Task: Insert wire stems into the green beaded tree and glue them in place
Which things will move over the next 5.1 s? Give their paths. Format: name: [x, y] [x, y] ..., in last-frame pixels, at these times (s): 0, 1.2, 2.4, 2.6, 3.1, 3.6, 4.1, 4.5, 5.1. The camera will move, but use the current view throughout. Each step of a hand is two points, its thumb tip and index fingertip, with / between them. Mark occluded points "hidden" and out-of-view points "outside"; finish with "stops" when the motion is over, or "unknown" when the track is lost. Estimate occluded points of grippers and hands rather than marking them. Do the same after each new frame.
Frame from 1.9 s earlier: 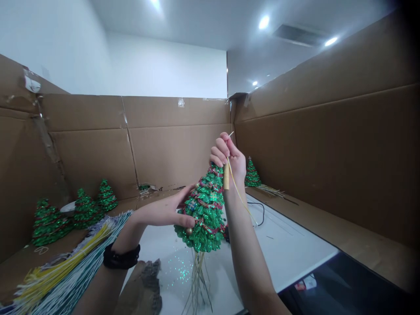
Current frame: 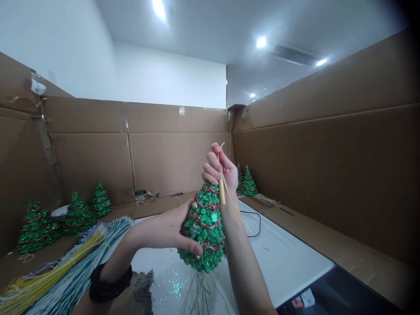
green beaded tree with red garland and star: [205, 227] [206, 230] [202, 213] [201, 213] [200, 212] [196, 205] [199, 212] [201, 210] [195, 202]
wooden-handled awl: [222, 189] [223, 188] [225, 180] [226, 180] [229, 182] [215, 185] [219, 178] [220, 176] [212, 184]
pale yellow wire stem: [228, 190] [229, 190] [229, 183] [232, 191] [235, 191] [216, 192] [219, 192] [221, 192] [209, 194]
left hand: [203, 257]/[205, 194] [205, 254]/[206, 199] [195, 200]/[200, 188] [201, 202]/[202, 189] [200, 198]/[203, 189] unknown
right hand: [218, 147]/[217, 155] [220, 146]/[217, 152] [227, 148]/[226, 154] [230, 146]/[228, 151] [229, 146]/[224, 150] [215, 149]/[208, 154] [218, 148]/[211, 152] [219, 146]/[217, 154] [205, 147]/[205, 155]

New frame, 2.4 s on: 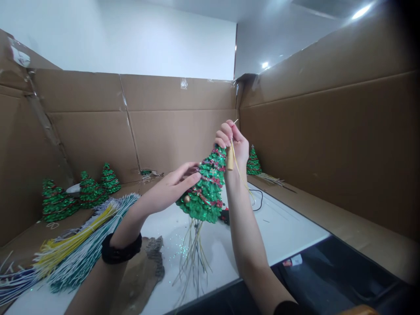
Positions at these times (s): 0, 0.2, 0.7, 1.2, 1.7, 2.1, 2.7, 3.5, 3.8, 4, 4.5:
green beaded tree with red garland and star: [206, 188] [205, 187] [204, 187] [200, 180] [204, 186] [206, 184] [199, 177] [200, 179] [198, 179] [195, 175] [197, 181]
wooden-handled awl: [230, 156] [231, 156] [235, 157] [220, 160] [225, 153] [227, 150] [218, 158] [214, 162] [217, 160] [222, 157] [220, 159]
pale yellow wire stem: [235, 159] [238, 167] [241, 166] [221, 167] [224, 166] [227, 166] [214, 168] [210, 169] [214, 168] [220, 171] [220, 168]
right hand: [234, 121]/[232, 128] [238, 118]/[235, 124] [237, 118]/[231, 122] [221, 121]/[213, 128] [225, 119]/[217, 125] [226, 117]/[223, 126] [211, 117]/[210, 127] [208, 119]/[210, 130] [213, 119]/[212, 128] [220, 116]/[219, 127] [220, 115]/[216, 132]

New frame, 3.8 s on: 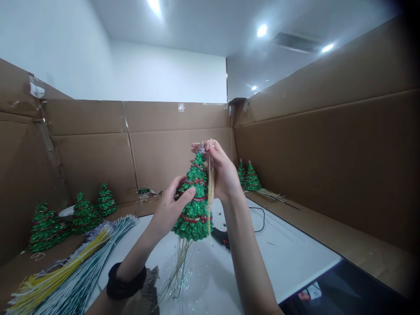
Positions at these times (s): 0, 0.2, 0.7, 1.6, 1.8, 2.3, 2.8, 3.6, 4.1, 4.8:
green beaded tree with red garland and star: [195, 201] [192, 197] [194, 205] [197, 206] [198, 211] [199, 209] [199, 203] [193, 205] [188, 204] [188, 206]
wooden-handled awl: [212, 183] [217, 179] [215, 183] [212, 180] [207, 173] [208, 173] [216, 184] [210, 190] [212, 187] [209, 187]
pale yellow wire stem: [209, 191] [216, 193] [215, 192] [209, 171] [207, 162] [206, 162] [212, 181] [207, 194] [210, 191] [206, 191]
left hand: [195, 187]/[193, 177] [189, 184]/[190, 176] [186, 184]/[193, 174] [194, 185]/[195, 182] [200, 190]/[194, 186] [195, 187]/[195, 182] [192, 185]/[198, 179] [190, 184]/[194, 175] [179, 176]/[191, 181] [179, 177]/[189, 185]
right hand: [207, 144]/[207, 151] [213, 142]/[213, 151] [211, 143]/[210, 156] [206, 151]/[201, 156] [206, 150]/[199, 159] [204, 148]/[199, 157] [204, 150]/[203, 155] [195, 148]/[196, 158] [201, 148]/[200, 157] [196, 149]/[195, 158]

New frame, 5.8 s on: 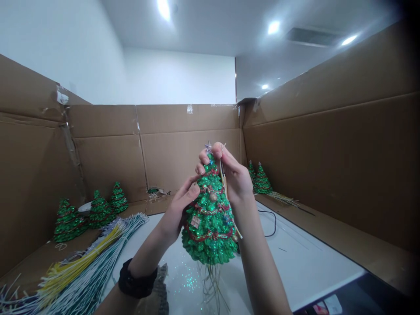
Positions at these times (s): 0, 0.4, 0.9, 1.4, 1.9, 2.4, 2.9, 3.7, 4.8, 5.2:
green beaded tree with red garland and star: [210, 215] [218, 223] [206, 209] [204, 200] [205, 196] [196, 180] [189, 181] [184, 183] [184, 241] [185, 239]
wooden-handled awl: [224, 182] [225, 173] [224, 183] [221, 187] [224, 188] [233, 180] [243, 178] [237, 180] hidden hidden
pale yellow wire stem: [225, 188] [225, 165] [223, 193] [218, 193] [221, 193] [226, 185] [248, 177] [231, 203] [223, 144] [199, 152]
left hand: [199, 185]/[205, 176] [208, 189]/[208, 178] [196, 182]/[201, 174] [209, 192]/[201, 170] [211, 198]/[200, 168] [201, 194]/[193, 165] [195, 194]/[182, 164] [189, 191]/[175, 159] [180, 249]/[193, 234] [182, 246]/[195, 235]
right hand: [220, 152]/[220, 159] [222, 151]/[224, 160] [217, 148]/[216, 156] [212, 148]/[211, 158] [220, 150]/[217, 161] [251, 143]/[244, 152] [295, 140]/[291, 149] [275, 138]/[264, 144] [229, 145]/[224, 152] [204, 153]/[199, 158]

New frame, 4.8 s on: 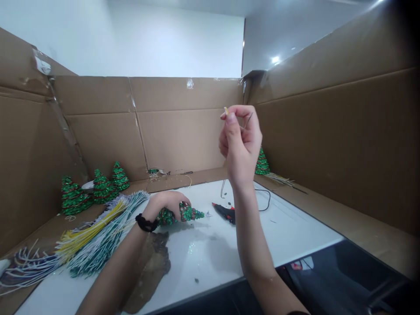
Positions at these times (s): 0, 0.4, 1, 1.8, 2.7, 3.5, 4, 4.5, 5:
pale yellow wire stem: [225, 113] [197, 124] [175, 144] [176, 149] [167, 186] [170, 185] [169, 186] [178, 197] [187, 210]
left hand: [180, 220]/[191, 208] [181, 218]/[193, 210] [190, 156]/[195, 153] [188, 159]/[192, 158] [170, 198]/[164, 201] [171, 198]/[166, 203] [171, 199]/[167, 204] [181, 199]/[177, 214] [192, 208]/[193, 221]
right hand: [231, 113]/[225, 122] [204, 124]/[197, 131] [177, 142]/[177, 150] [184, 153]/[180, 158] [204, 204]/[206, 205] [196, 204]/[196, 210] [203, 195]/[201, 203] [202, 202]/[195, 198] [201, 192]/[196, 198]

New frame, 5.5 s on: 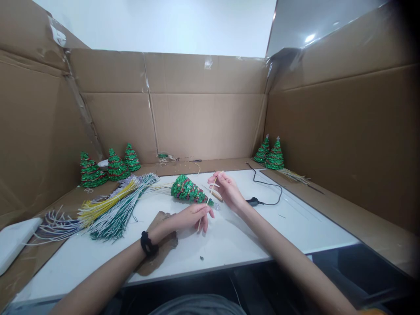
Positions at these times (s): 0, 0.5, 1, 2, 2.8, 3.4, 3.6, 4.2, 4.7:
pale yellow wire stem: [208, 199] [237, 200] [237, 201] hidden [240, 203] stops
left hand: [211, 208]/[212, 218] [186, 181]/[191, 187] [178, 182]/[179, 180] [180, 183]/[180, 180] [181, 184]/[181, 180] [185, 187]/[183, 184] [188, 190]/[189, 189] [187, 192]/[185, 196] [190, 192]/[189, 198]
right hand: [219, 173]/[214, 178] [224, 171]/[222, 174] [206, 193]/[205, 194] [211, 198]/[208, 199] [209, 192]/[207, 194] stops

